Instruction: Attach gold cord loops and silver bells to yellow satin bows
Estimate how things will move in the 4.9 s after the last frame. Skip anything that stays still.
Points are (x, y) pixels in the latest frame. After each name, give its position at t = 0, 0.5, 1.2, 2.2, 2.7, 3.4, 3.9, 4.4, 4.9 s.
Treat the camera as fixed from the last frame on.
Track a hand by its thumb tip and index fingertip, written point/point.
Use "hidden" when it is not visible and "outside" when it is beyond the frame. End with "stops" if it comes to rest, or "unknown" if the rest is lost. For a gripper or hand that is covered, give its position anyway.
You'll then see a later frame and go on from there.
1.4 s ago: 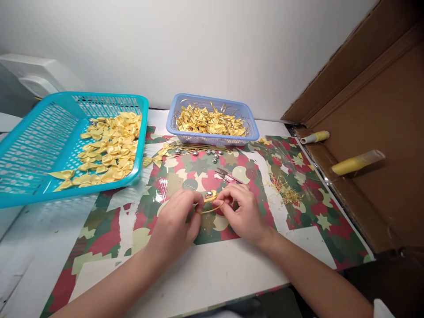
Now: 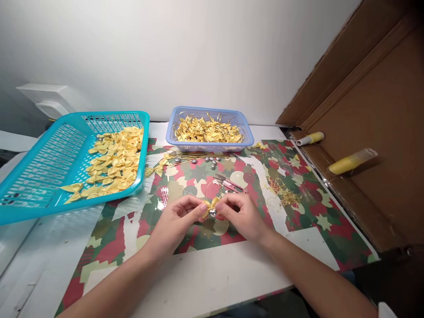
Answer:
yellow satin bow with silver bell and gold cord: (211, 208) (210, 207) (205, 215) (199, 203) (198, 198) (199, 194) (195, 193) stops
left hand: (211, 204)/(207, 211) (206, 204)/(204, 212) (200, 196)/(203, 199) (184, 188)/(168, 205) (189, 188)/(198, 183) (194, 192)/(195, 196) (198, 199)/(197, 201) (197, 196)/(196, 200) (193, 193)/(192, 198)
right hand: (214, 203)/(221, 217) (217, 202)/(220, 218) (213, 206)/(217, 221) (227, 192)/(234, 198) (202, 179)/(207, 183) (208, 177)/(216, 183) (201, 189)/(210, 202) (198, 196)/(199, 198) (204, 194)/(205, 195)

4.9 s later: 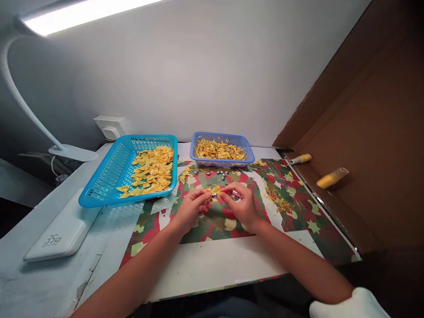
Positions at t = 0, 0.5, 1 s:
yellow satin bow with silver bell and gold cord: (213, 192) (212, 193) (212, 165)
right hand: (221, 194)/(221, 195) (212, 199)/(213, 198) (214, 165)/(212, 166)

